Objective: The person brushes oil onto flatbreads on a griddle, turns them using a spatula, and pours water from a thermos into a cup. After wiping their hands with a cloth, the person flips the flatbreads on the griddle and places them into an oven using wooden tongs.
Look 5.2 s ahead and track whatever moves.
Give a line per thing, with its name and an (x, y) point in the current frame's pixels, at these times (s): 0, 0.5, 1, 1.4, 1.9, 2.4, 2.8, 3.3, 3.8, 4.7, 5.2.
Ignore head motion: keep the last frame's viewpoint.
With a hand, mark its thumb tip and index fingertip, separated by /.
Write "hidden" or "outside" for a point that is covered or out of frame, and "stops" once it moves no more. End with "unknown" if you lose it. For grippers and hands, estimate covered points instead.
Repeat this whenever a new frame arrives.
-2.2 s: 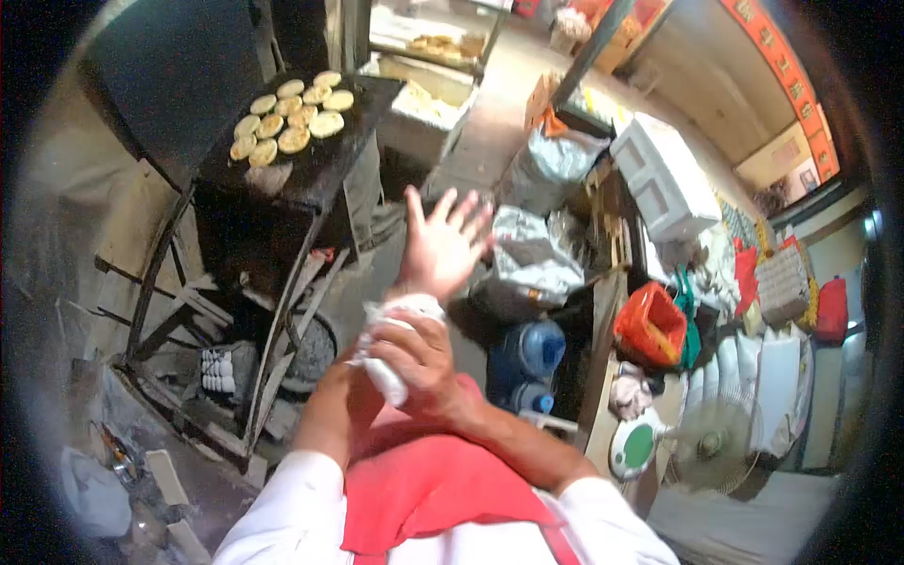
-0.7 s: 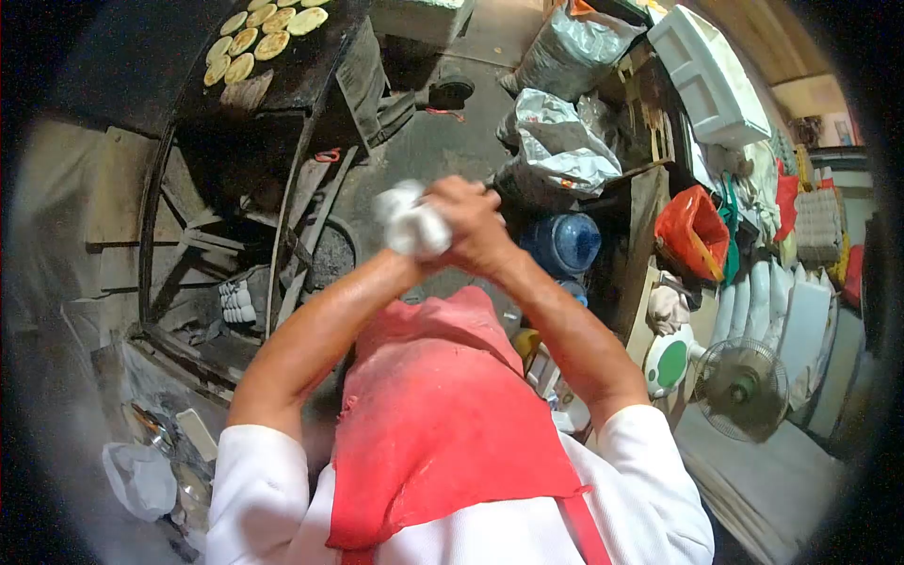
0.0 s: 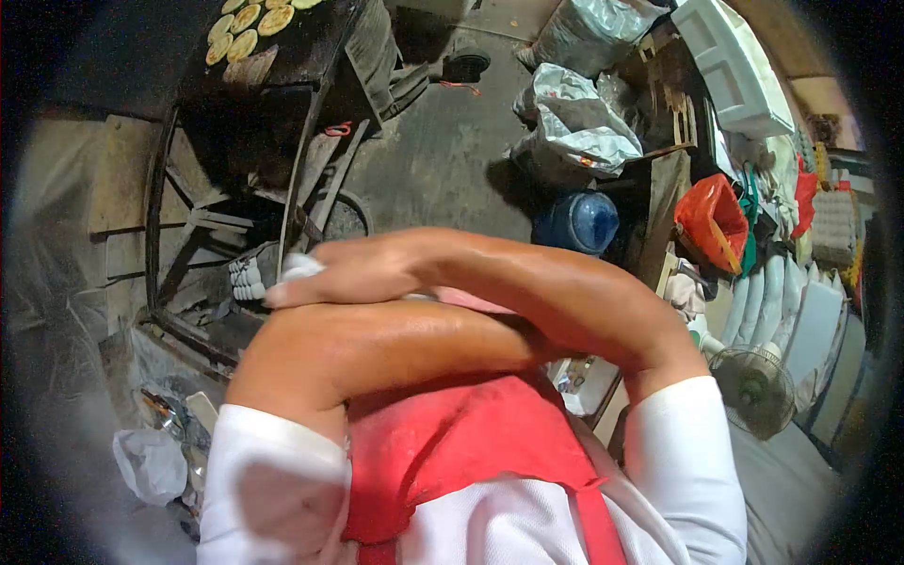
white wiping cloth: (299, 268) (504, 251) (437, 126) (495, 109) (521, 232) (662, 350) (372, 227) (697, 399) (566, 281) (478, 217) (576, 245)
left hand: (581, 351)/(585, 343) (549, 228)/(552, 165) (435, 115)/(439, 108) (458, 116)/(485, 126) (504, 177)/(524, 197) (645, 371)/(672, 343) (354, 163)/(379, 170) (745, 482)/(787, 441) unknown
right hand: (283, 314)/(316, 323) (518, 167)/(489, 178) (438, 185)/(447, 142) (547, 105)/(445, 89) (494, 68)/(483, 45) (464, 225)/(464, 219) (655, 196)/(681, 158) unknown

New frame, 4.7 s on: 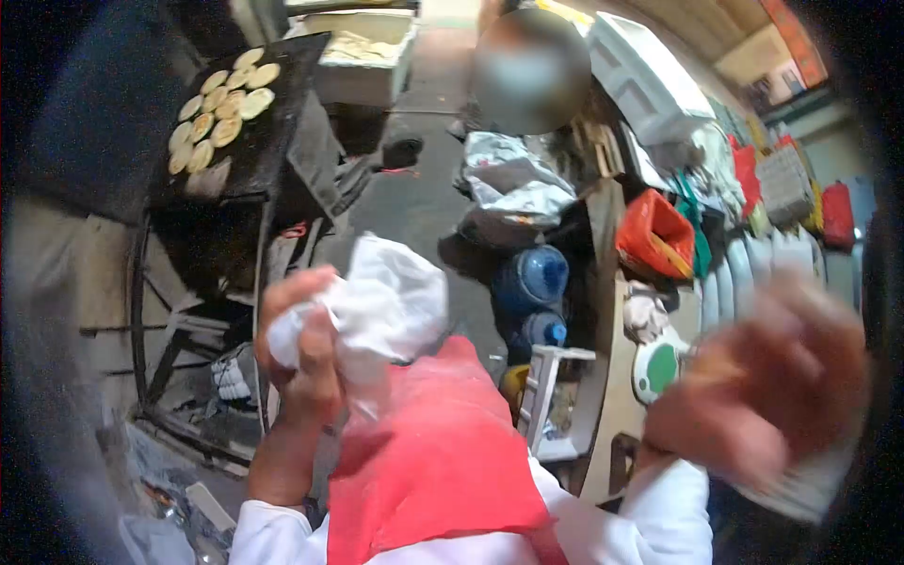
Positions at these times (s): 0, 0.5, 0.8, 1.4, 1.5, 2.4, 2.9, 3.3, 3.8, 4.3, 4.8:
white wiping cloth: (374, 308) (495, 306) (589, 239) (623, 198) (625, 194) (621, 201) (621, 201) (621, 201) hidden hidden hidden
long metal spatula: hidden hidden hidden hidden hidden (662, 303) (587, 330) (485, 188) (319, 135) (293, 97) (278, 64)
browned round flatbread: (201, 155) (201, 155) (201, 155) (201, 155) (201, 155) (201, 155) (201, 155) (201, 155) (201, 155) (216, 127) (213, 138)
left hand: (314, 318)/(318, 285) (487, 267)/(502, 267) (590, 252)/(577, 229) (622, 196)/(619, 194) (630, 198)/(626, 196) (504, 255)/(497, 249) (350, 392)/(345, 389) (355, 335)/(352, 333) (276, 186)/(270, 181) (229, 129)/(223, 128) (226, 98)/(216, 92)
right hand: (790, 474)/(805, 356) (508, 329)/(513, 292) (600, 247)/(604, 232) (634, 297)/(638, 294) (632, 298)/(636, 297) (652, 302)/(653, 301) (568, 341)/(565, 345) (504, 239)/(505, 242) (365, 145)/(363, 143) (319, 99)/(323, 101) (314, 53)/(303, 53)

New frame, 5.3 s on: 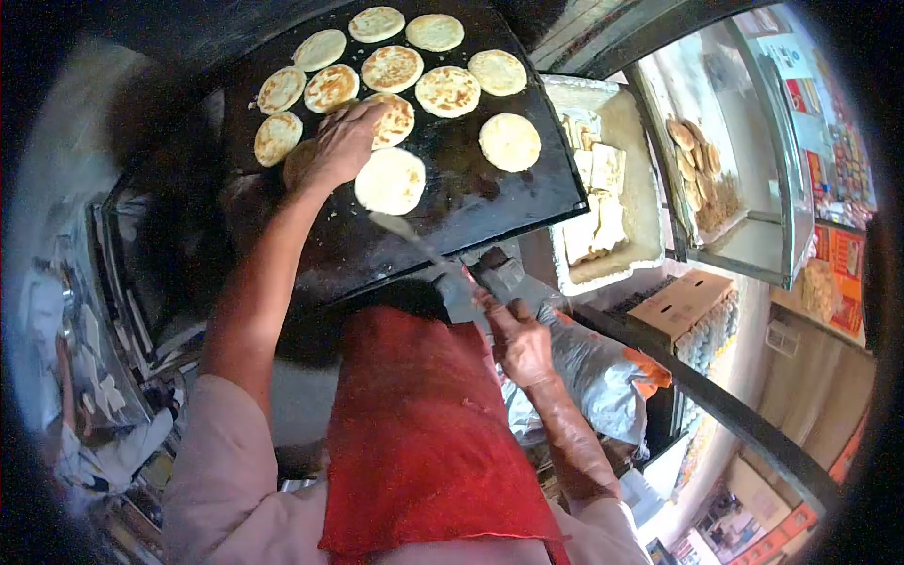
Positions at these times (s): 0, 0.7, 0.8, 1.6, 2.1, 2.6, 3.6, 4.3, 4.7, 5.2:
long metal spatula: (435, 257) (465, 229) (464, 228) (357, 109) (340, 111) (309, 231) (445, 291) (419, 146) (485, 192) (545, 200)
brown-speckled flatbread: (448, 90) (448, 90) (448, 90) (448, 90) (448, 90) (448, 90) (448, 90) (448, 90) (445, 147) (427, 224)
browned round flatbread: (332, 88) (332, 88) (332, 88) (324, 87) (302, 124) (275, 134) (272, 141) stops
browned round flatbread: (388, 120) (370, 207) (365, 203) (365, 203) (365, 203) (365, 203) (365, 203) (336, 220) stops
browned round flatbread: (277, 138) (277, 138) (277, 138) (290, 153) (320, 109) stops
browned round flatbread: (299, 167) (299, 167) (297, 174) (334, 158) (334, 158) (334, 158) (339, 168) (310, 166) stops
large pale flatbread: (390, 181) (405, 134) (404, 128) (404, 128) (404, 128) (404, 128) (404, 128) (378, 120) (372, 135) (372, 135)
left hand: (362, 130)/(381, 104) (339, 219)/(354, 198) (301, 201)/(311, 178) (285, 176)/(288, 162) (258, 120)/(255, 103) (257, 132)/(245, 84) (322, 191)/(323, 179) (337, 261)/(339, 227) (378, 226)/(370, 171) (403, 106)/(384, 62)
right hand: (504, 327)/(488, 295) (506, 298)/(511, 276) (500, 306)/(504, 287) (392, 179)/(399, 153) (378, 183)/(379, 162) (365, 293)/(358, 266) (450, 360)/(455, 343) (486, 229)/(480, 197) (532, 269)/(527, 242) (568, 283)/(572, 264)

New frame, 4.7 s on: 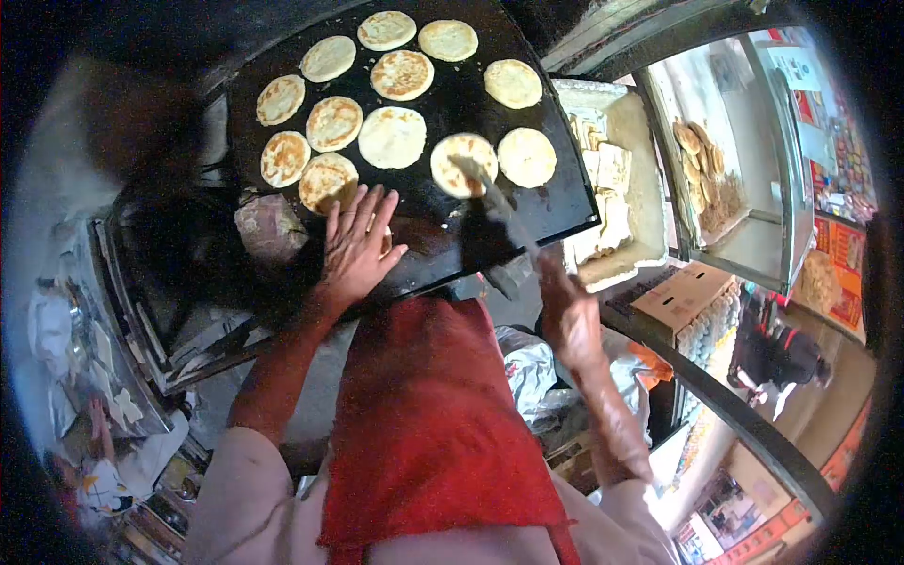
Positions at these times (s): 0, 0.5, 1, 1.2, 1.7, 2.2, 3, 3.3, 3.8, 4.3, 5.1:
long metal spatula: (506, 215) (561, 219) (580, 201) (589, 192) (465, 158) (572, 182) (557, 247) (499, 319) (518, 212) (472, 68) (530, 236)
pale round flatbread: (448, 40) (448, 40) (448, 40) (448, 40) (448, 40) (448, 40) (448, 40) (448, 40) (448, 40) (433, 36) (448, 65)
pale round flatbread: (513, 83) (513, 83) (513, 83) (513, 83) (425, 72) (385, 81) stops
browned round flatbread: (401, 75) (403, 73) (477, 171) (489, 189) (493, 139) stops
brown-speckled flatbread: (463, 164) (448, 186) stops
browned round flatbread: (370, 240) (370, 240) (370, 240) (370, 240) (370, 240) (370, 240) (359, 240) (361, 239) (383, 221) stops
pale round flatbread: (527, 157) (526, 154) (523, 135) (435, 113) stops
left hand: (402, 247)/(393, 195) (423, 125)/(401, 78) (481, 217)/(490, 183) (478, 236)/(493, 199) (389, 323)/(386, 317) (384, 335)/(381, 326) (350, 274)/(344, 256) (347, 270)/(338, 253) (287, 236)/(284, 217) (279, 124)/(277, 99) (280, 126)/(263, 86)
right hand: (550, 288)/(546, 263) (582, 299)/(585, 280) (606, 274)/(608, 255) (608, 262)/(609, 245) (535, 213)/(526, 193) (574, 247)/(578, 231) (574, 311)/(575, 297) (550, 363)/(550, 351) (545, 276)/(548, 260) (502, 108)/(512, 105) (507, 325)/(522, 308)

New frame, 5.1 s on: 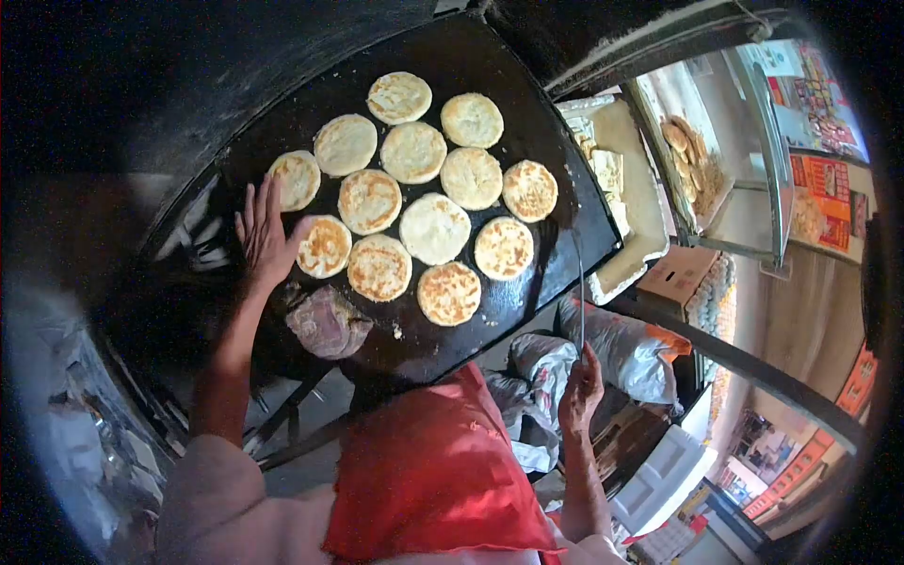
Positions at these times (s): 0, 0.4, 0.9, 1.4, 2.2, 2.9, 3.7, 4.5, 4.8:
long metal spatula: (579, 282) (544, 340) (472, 417) (358, 504) (168, 480) hidden hidden hidden hidden
left hand: (310, 213)/(280, 171) (334, 266)/(300, 220) (414, 480)/(413, 465) (392, 527)/(401, 513) (180, 493)/(174, 486) (285, 512)/(285, 502) (385, 504)/(380, 493) (394, 461)/(391, 451) (423, 494)/(419, 481)
right hand: (576, 364)/(583, 345) (548, 408)/(553, 391) (502, 455)/(505, 441) (406, 526)/(401, 519) (398, 487)/(401, 483) (390, 530)/(396, 524) (491, 512)/(489, 508) (553, 553)/(559, 551) (539, 550)/(542, 549)

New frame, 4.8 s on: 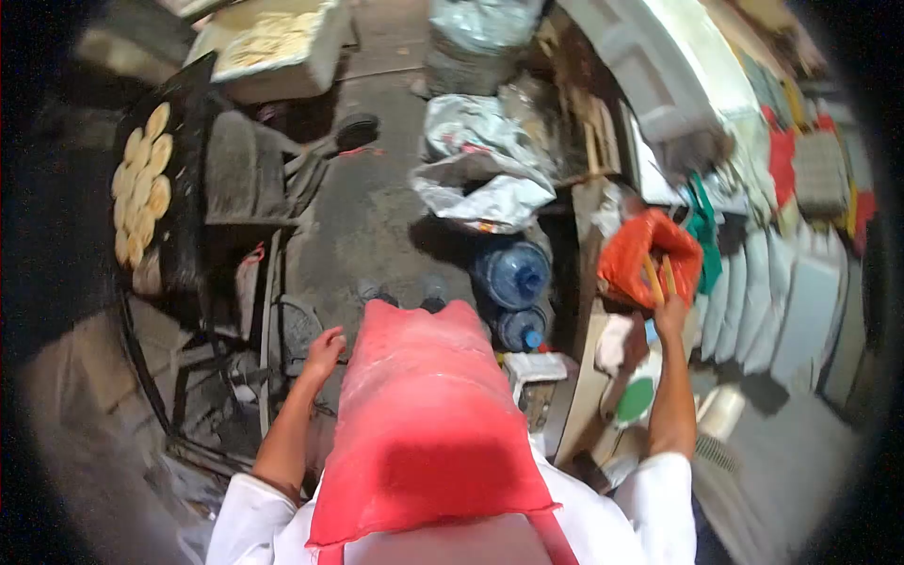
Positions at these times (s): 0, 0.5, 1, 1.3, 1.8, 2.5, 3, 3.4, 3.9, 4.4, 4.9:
wooden tongs: (660, 282) (627, 306) (525, 344) (454, 364) (471, 416) (582, 402) (577, 384) (577, 380) (637, 347) (698, 276) (501, 319)
pale pink towel: (616, 343) (616, 343) (616, 343) (616, 343) (616, 343) (616, 343) (616, 343) (602, 338) (643, 272) (714, 210) (692, 212)
left hand: (343, 338)/(341, 330) (353, 335)/(351, 328) (357, 300)/(358, 301) (299, 337)/(300, 346) (292, 353)/(295, 354) (286, 350)/(287, 350) (345, 341)/(347, 339) (347, 324)/(349, 323) (352, 332)/(354, 332) (341, 350)/(341, 350) (344, 349)/(346, 357)
right hand: (658, 297)/(664, 292) (617, 326)/(611, 329) (501, 388)/(507, 378) (445, 406)/(457, 391) (456, 433)/(463, 429) (565, 401)/(590, 409) (559, 397)/(581, 392) (557, 392)/(577, 388) (606, 369)/(632, 360) (684, 274)/(688, 273) (488, 343)/(490, 319)

